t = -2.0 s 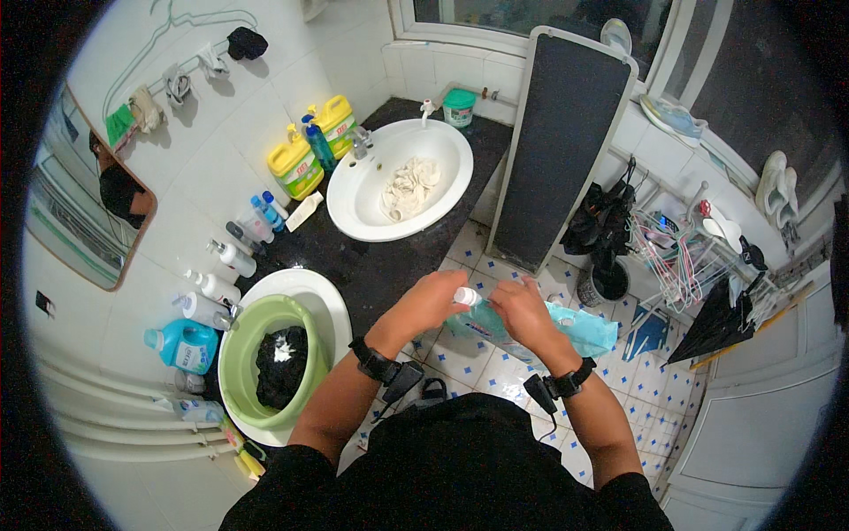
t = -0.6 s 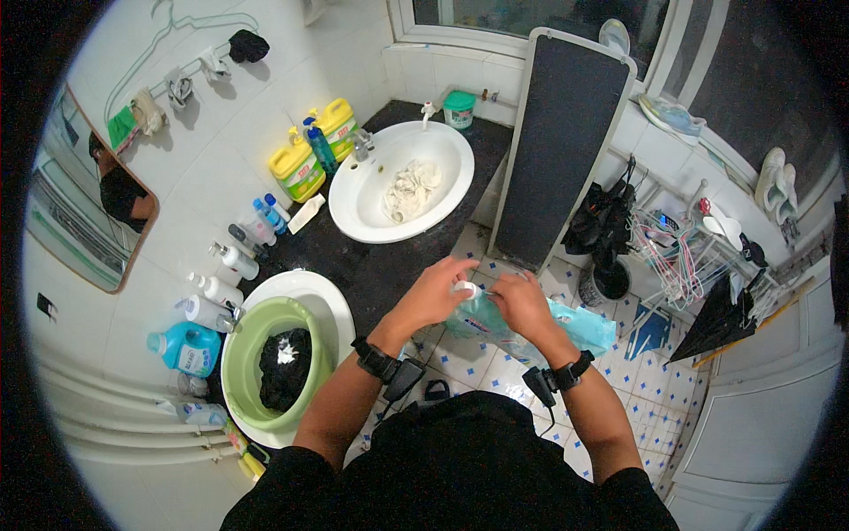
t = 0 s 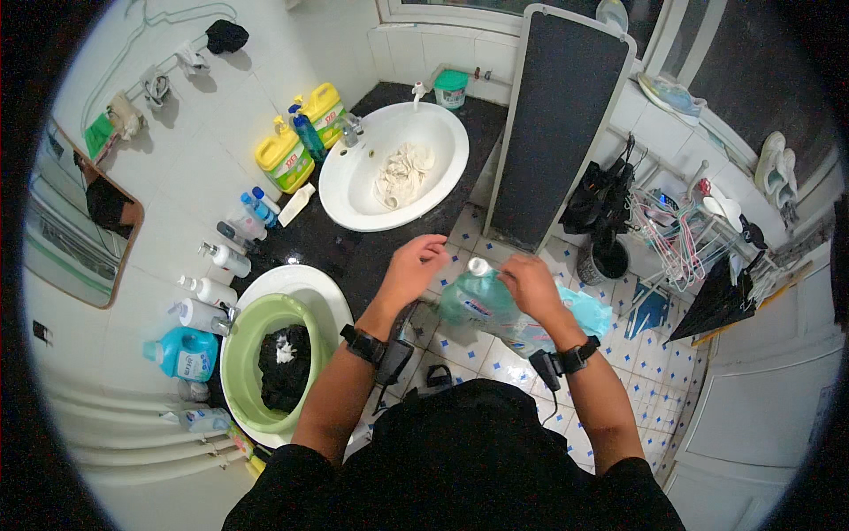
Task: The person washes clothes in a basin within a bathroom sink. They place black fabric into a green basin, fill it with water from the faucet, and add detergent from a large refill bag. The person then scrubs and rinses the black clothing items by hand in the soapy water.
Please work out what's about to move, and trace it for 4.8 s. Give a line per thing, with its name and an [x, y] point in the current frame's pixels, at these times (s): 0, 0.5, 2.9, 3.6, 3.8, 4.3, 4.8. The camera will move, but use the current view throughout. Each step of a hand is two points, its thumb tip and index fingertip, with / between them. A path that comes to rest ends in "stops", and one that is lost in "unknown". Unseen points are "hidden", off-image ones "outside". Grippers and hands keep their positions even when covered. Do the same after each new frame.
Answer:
teal detergent refill bag: [517, 309] [526, 334] [550, 288] [598, 289] [584, 274] [559, 271] [540, 266]
small white screw cap: hidden hidden hidden [529, 252] [515, 243] [478, 228] [475, 219]
left hand: [445, 255]/[444, 239] [447, 289]/[453, 287] [462, 280]/[458, 278] [535, 257]/[523, 248] [524, 251]/[512, 244] [481, 243]/[475, 217] [477, 228]/[479, 203]
right hand: [503, 275]/[504, 270] [526, 316]/[529, 315] [562, 306]/[560, 298] [557, 265]/[558, 263] [548, 257]/[549, 254] [514, 236]/[516, 232] [510, 229]/[513, 225]

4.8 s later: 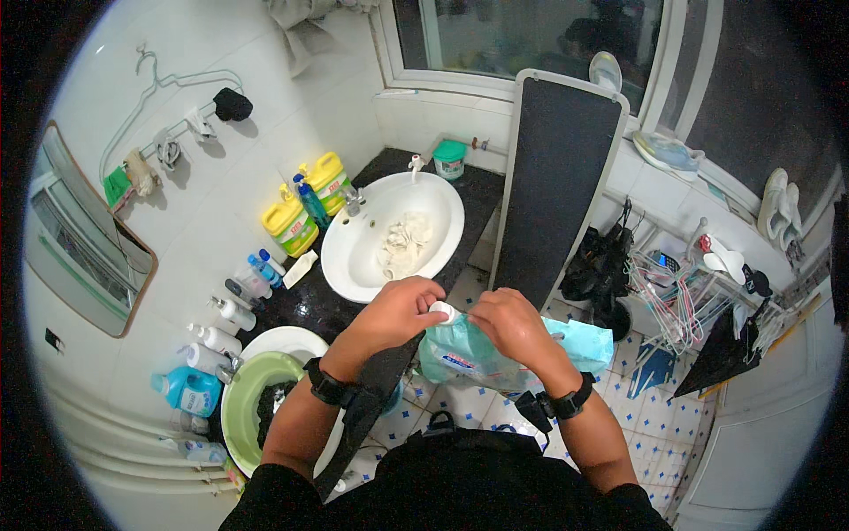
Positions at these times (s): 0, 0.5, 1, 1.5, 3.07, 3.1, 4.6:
teal detergent refill bag: [504, 354] [524, 332] [524, 328] [500, 329] [371, 104] [370, 107] [358, 127]
small white screw cap: [440, 311] [452, 289] [458, 282] [437, 269] [309, 92] [306, 96] [301, 99]
black garment: [272, 409] [272, 409] [272, 409] [272, 409] [272, 409] [272, 409] [294, 427]
left hand: [442, 319]/[446, 294] [451, 296]/[461, 267] [457, 300]/[468, 258] [456, 290]/[448, 239] [331, 102]/[309, 107] [336, 112]/[315, 119] [277, 435]/[275, 433]
right hand: [476, 319]/[479, 315] [487, 298]/[489, 295] [491, 291]/[493, 286] [478, 283]/[478, 278] [440, 99]/[445, 92] [438, 105]/[446, 98] [290, 398]/[289, 395]

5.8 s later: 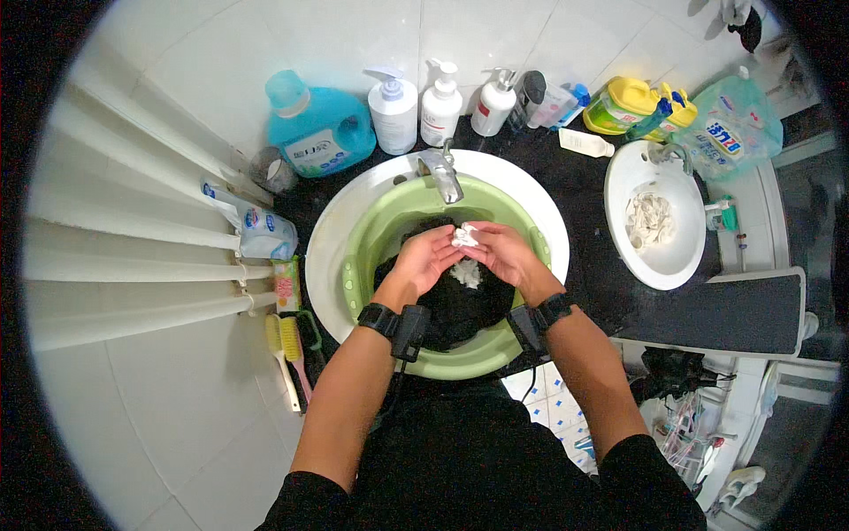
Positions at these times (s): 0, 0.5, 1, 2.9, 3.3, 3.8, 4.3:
left hand: [444, 225]/[457, 224] [439, 227]/[454, 225] [427, 229]/[444, 229] [427, 234]/[441, 232] stops
right hand: [472, 225]/[463, 224] [472, 225]/[466, 222] [478, 230]/[472, 224] [468, 234]/[466, 233] [468, 231]/[467, 229] [458, 263]/[462, 249] [459, 267]/[455, 250]

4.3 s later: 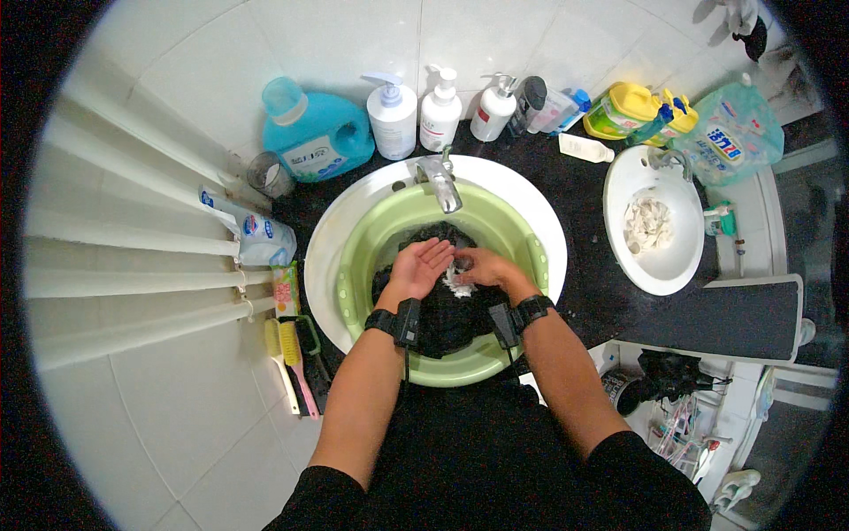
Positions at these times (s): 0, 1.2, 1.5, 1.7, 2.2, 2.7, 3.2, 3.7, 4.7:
black garment: [444, 308] [447, 287] [444, 289] [447, 286] [448, 288] [449, 286] [445, 290] [444, 292] [444, 285]
left hand: [425, 238]/[438, 236] [451, 256]/[429, 237] [444, 257]/[421, 241] [441, 256]/[422, 238] [442, 256]/[423, 240] [445, 255]/[429, 240] [441, 259]/[423, 245] [437, 255]/[424, 245] [420, 237]/[404, 237]
right hand: [458, 271]/[454, 254] [468, 249]/[469, 248] [466, 244]/[464, 251] [461, 243]/[458, 246] [482, 243]/[484, 254] [464, 236]/[477, 249] [458, 237]/[465, 248] [452, 245]/[463, 251] [458, 246]/[462, 240]

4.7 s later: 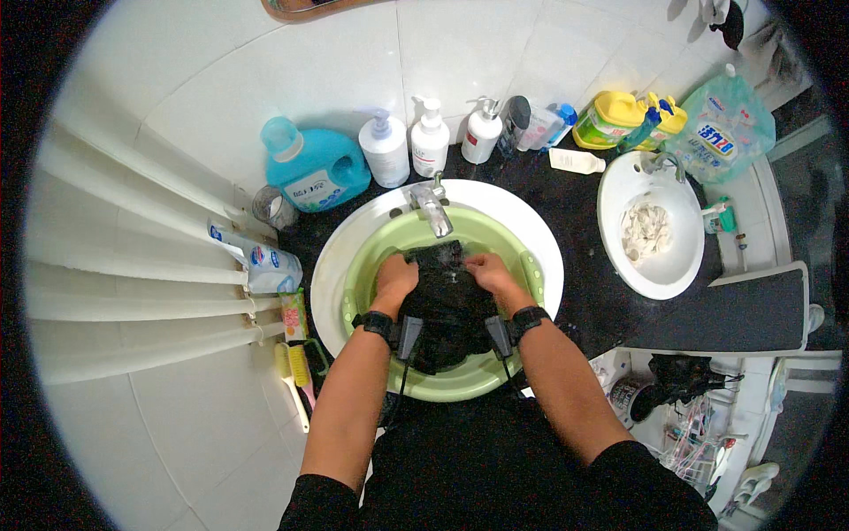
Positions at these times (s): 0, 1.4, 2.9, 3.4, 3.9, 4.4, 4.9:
black garment: [444, 305] [450, 306] [446, 314] [463, 306] [434, 303] [438, 299] [438, 323]
left hand: [419, 261]/[404, 261] [424, 260]/[416, 270] [433, 315]/[436, 290] [474, 311]/[477, 275] [402, 304]/[392, 253] [429, 322]/[424, 256] [426, 312]/[429, 297]
right hand: [456, 266]/[460, 261] [467, 257]/[469, 262] [473, 282]/[472, 272] [494, 276]/[495, 260] [442, 306]/[449, 270] [437, 317]/[454, 257] [446, 295]/[449, 294]

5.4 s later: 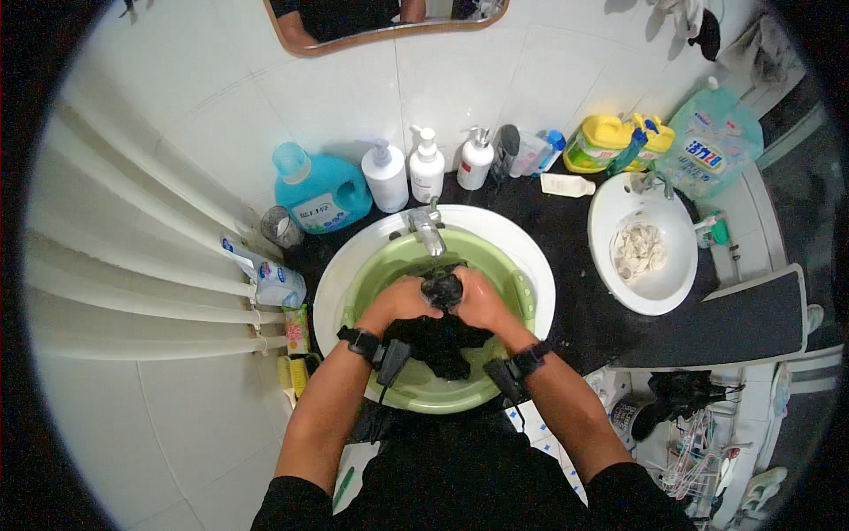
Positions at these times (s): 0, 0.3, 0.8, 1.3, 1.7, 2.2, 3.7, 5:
black garment: [442, 323] [433, 318] [438, 323] [440, 337] [447, 343] [441, 295] [430, 315] [437, 346]
left hand: [441, 317]/[432, 290] [421, 324]/[420, 308] [440, 348]/[419, 286] [443, 345]/[415, 288] [431, 301]/[415, 295] [423, 276]/[407, 280] [410, 302]/[393, 288] [420, 309]/[422, 294]
right hand: [451, 298]/[450, 277] [442, 336]/[435, 306] [448, 342]/[441, 278] [454, 334]/[446, 304] [453, 306]/[457, 304] [480, 301]/[477, 289] [455, 286]/[449, 273] [441, 297]/[439, 291]

